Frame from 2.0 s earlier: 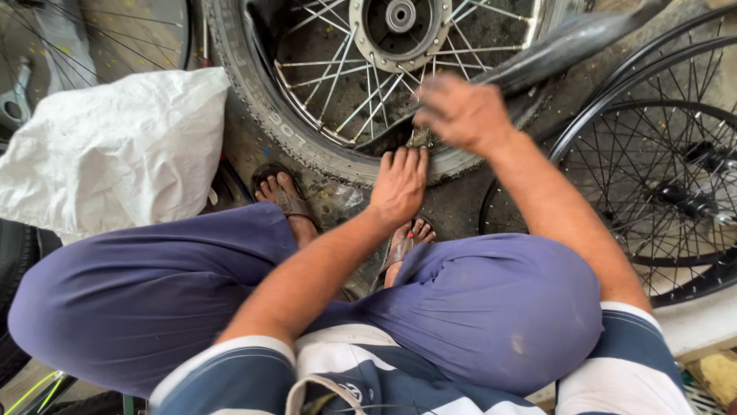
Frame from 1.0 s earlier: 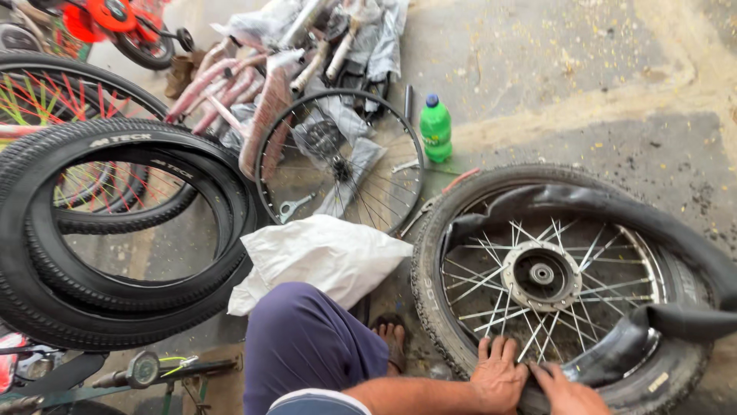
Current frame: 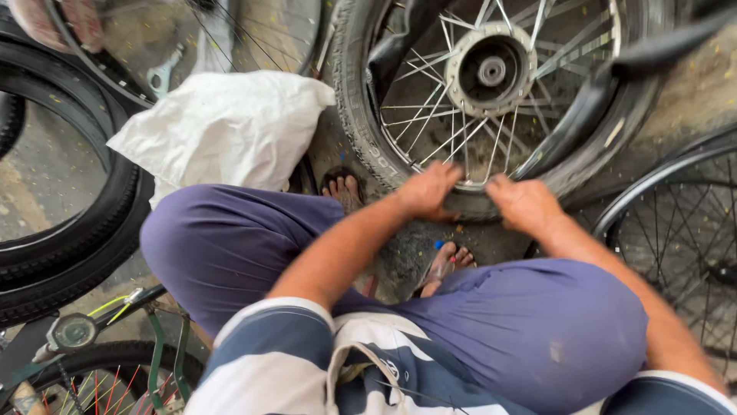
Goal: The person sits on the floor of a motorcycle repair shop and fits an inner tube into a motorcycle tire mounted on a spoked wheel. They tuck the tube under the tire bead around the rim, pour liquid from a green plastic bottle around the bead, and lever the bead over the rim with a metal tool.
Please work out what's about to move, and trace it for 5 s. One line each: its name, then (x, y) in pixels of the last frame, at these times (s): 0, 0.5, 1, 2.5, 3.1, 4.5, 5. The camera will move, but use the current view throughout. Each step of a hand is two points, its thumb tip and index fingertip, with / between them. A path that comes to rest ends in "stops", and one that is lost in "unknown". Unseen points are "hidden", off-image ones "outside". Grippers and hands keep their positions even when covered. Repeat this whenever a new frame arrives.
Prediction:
spoked motorcycle wheel with tire: (492, 74) (497, 73) (510, 79) (491, 87) (484, 82) (472, 96) (473, 99)
black rubber inner tube: (599, 92) (414, 101) (434, 112) (402, 71) (392, 167) (431, 191) (431, 191)
left hand: (453, 213)/(459, 175) (380, 179)/(397, 135) (434, 190)/(440, 177) (493, 234)/(503, 179) (437, 214)/(465, 190) outside outside
right hand: (506, 214)/(496, 193) (483, 188)/(490, 165) (458, 181)/(470, 164) (573, 150)/(637, 136) (525, 230)/(533, 223) (505, 87)/(541, 69) (519, 64)/(577, 13)

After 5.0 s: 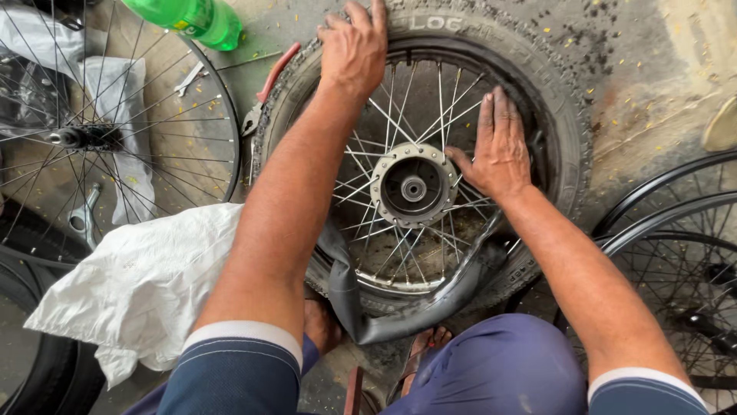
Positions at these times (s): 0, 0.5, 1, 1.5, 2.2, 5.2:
left hand: (364, 41)/outside (375, 40)/outside (399, 21)/outside (441, 15)/outside (381, 30)/outside (384, 62)/(395, 13)
right hand: (449, 151)/(493, 96) (445, 87)/(501, 63) (416, 125)/(438, 81) (422, 124)/(442, 78) (414, 116)/(432, 87) (400, 79)/(392, 44)

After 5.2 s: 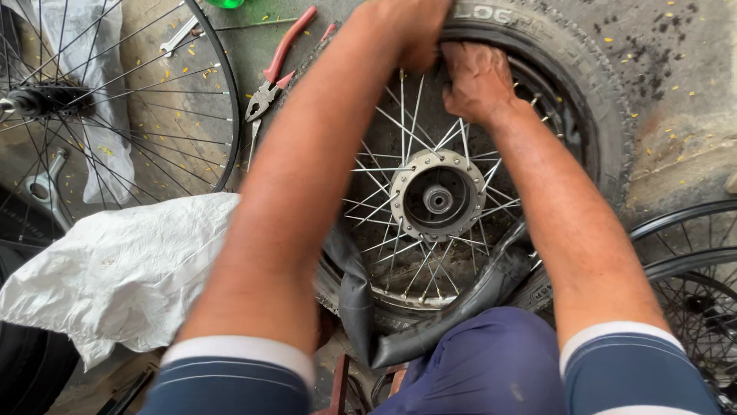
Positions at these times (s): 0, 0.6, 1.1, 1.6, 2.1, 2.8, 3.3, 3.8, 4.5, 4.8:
spoked motorcycle wheel with tire: (438, 196) (433, 193) (405, 156) (411, 159) (448, 190) (444, 194) (438, 205) stops
black rubber inner tube: (401, 346) (393, 358) (517, 338) (529, 314) (568, 307) (552, 255) stops
left hand: (425, 61)/(448, 6) (365, 80)/(387, 9) (295, 195)/(252, 127) (329, 258)/(274, 214) (321, 227)/(297, 210) (320, 205)/(271, 194) (325, 211)/(268, 196) stops
right hand: (440, 83)/(437, 40) (473, 223)/(479, 192) (456, 411)/(466, 400) (465, 349)/(473, 341) (507, 335)/(514, 330) (375, 259)/(371, 241) (344, 238)/(341, 229) (343, 233)/(347, 233) (343, 236)/(350, 235) (345, 237)/(346, 230)

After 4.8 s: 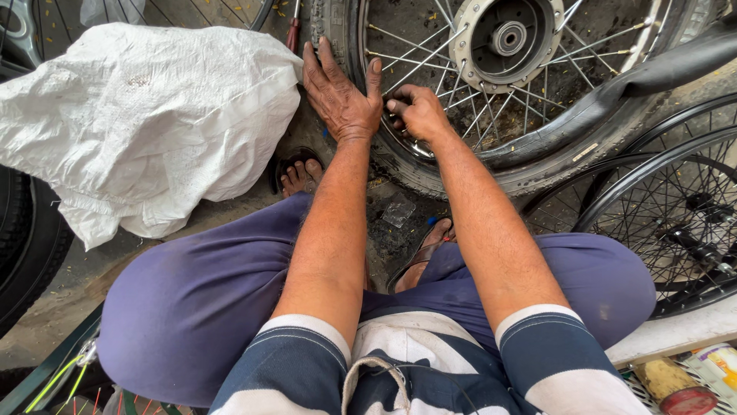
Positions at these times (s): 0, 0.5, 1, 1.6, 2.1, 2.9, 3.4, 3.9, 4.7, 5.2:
spoked motorcycle wheel with tire: (509, 40) (507, 40) (509, 41) (509, 39) (508, 40) (508, 40) (507, 62) (511, 49) stops
black rubber inner tube: (622, 86) (622, 86) (622, 86) (622, 86) (622, 86) (622, 86) (622, 86) (590, 180) (576, 195) (576, 195)
left hand: (381, 52)/(317, 23) (379, 52)/(316, 24) (377, 51)/(315, 24) (378, 51)/(317, 24) (376, 55)/(316, 27) (374, 53)/(314, 27) (368, 35)/outside (360, 126)/(382, 55) (333, 90)/(366, 60) (337, 90)/(367, 52)
right hand: (384, 100)/(382, 97) (382, 98)/(387, 109) (396, 130)/(387, 93) (394, 123)/(391, 86) (389, 121)/(389, 92) (389, 119)/(382, 95) (464, 114)/(468, 89) (425, 164)/(433, 152) (442, 87)/(432, 94) (374, 84)/(393, 54)

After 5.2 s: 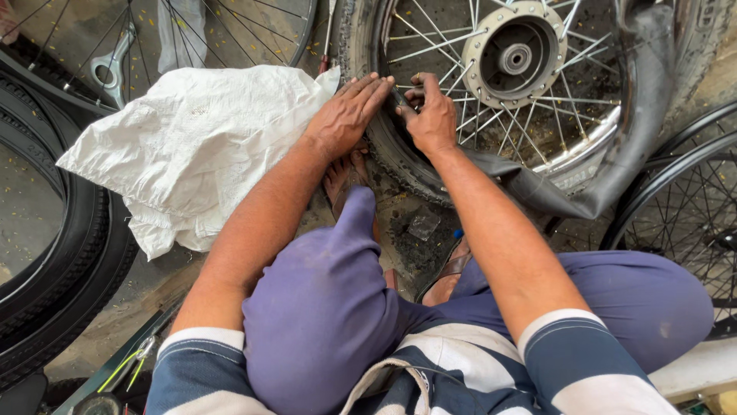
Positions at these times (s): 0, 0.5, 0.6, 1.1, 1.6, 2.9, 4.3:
black rubber inner tube: (599, 194) (599, 194) (599, 194) (609, 188) (619, 188) (607, 188) (574, 186)
left hand: (363, 112)/(388, 76) (364, 116)/(389, 79) (365, 116)/(389, 79) (419, 73)/(416, 35) (409, 43)/(407, 7) (423, 171)/(422, 160) (399, 198)/(413, 156)
right hand: (396, 104)/(412, 76) (396, 81)/(408, 55) (401, 72)/(418, 49) (409, 127)/(400, 99) (498, 85)/(428, 58) (434, 185)/(430, 171) (443, 213)/(437, 172)

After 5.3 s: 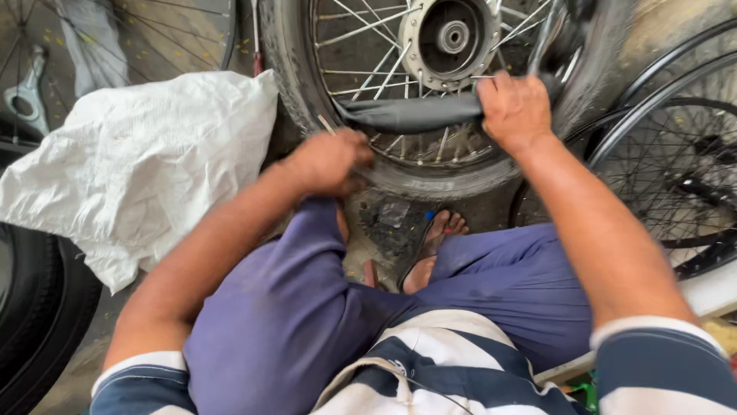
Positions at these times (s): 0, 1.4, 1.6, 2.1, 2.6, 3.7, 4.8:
spoked motorcycle wheel with tire: (453, 39) (452, 35) (453, 38) (450, 40) (444, 39) (449, 32) (441, 51)
black rubber inner tube: (466, 107) (524, 100) (520, 107) (518, 120) (504, 121) (527, 128) (430, 171)
left hand: (356, 174)/(368, 153) (370, 164)/(368, 153) (365, 172)/(367, 149) (349, 198)/(365, 153) (318, 146)/(327, 118) (366, 174)/(369, 161) (353, 189)/(370, 154)
right hand: (480, 116)/(474, 98) (343, 70)/(331, 99) (377, 122)/(376, 106) (400, 216)/(399, 180) (422, 179)/(415, 142) (352, 98)/(341, 128) (460, 214)/(444, 153)

